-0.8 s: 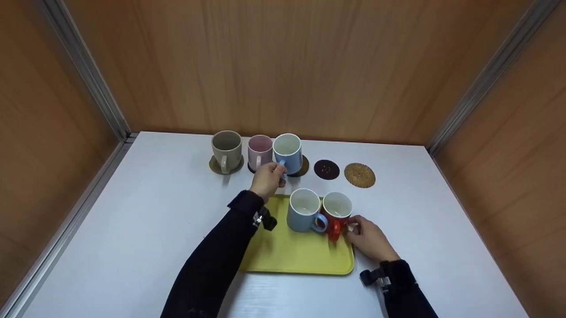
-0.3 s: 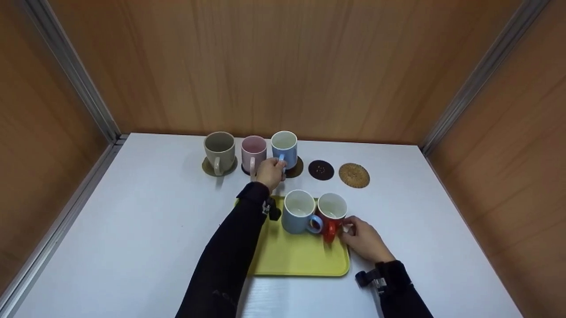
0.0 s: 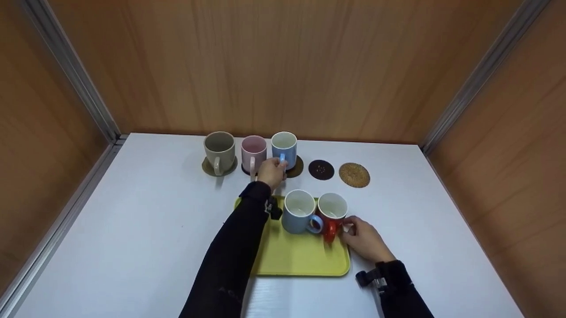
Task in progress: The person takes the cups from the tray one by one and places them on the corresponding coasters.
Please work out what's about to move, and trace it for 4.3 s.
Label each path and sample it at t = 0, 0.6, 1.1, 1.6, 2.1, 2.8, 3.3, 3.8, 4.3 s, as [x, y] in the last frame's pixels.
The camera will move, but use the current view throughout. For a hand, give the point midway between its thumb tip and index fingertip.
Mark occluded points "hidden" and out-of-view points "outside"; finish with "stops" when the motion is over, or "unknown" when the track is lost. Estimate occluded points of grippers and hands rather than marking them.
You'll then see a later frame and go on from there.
red mug: [331, 214] [331, 214] [331, 214] [331, 214] [331, 214] [332, 215] [346, 192] [331, 161] [325, 159]
left hand: [282, 165] [282, 170] [242, 215] [231, 249] [227, 255] stops
right hand: [338, 229] [338, 229] [339, 229] [339, 228] [325, 236] [339, 233] [354, 211] [336, 175] [327, 171]

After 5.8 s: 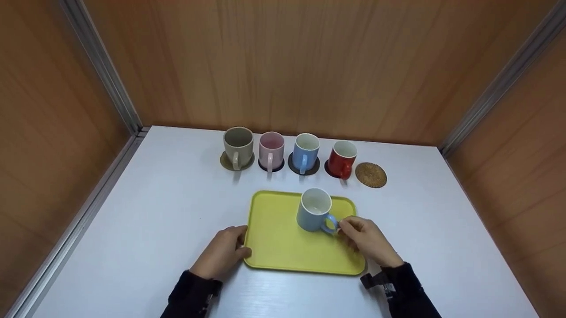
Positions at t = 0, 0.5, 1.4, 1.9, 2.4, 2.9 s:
wide gray-blue mug: [314, 209] [315, 211] [321, 218] [325, 217] [396, 172] [385, 164]
right hand: [334, 226] [328, 230] [336, 236] [342, 233] [395, 195] [387, 178]

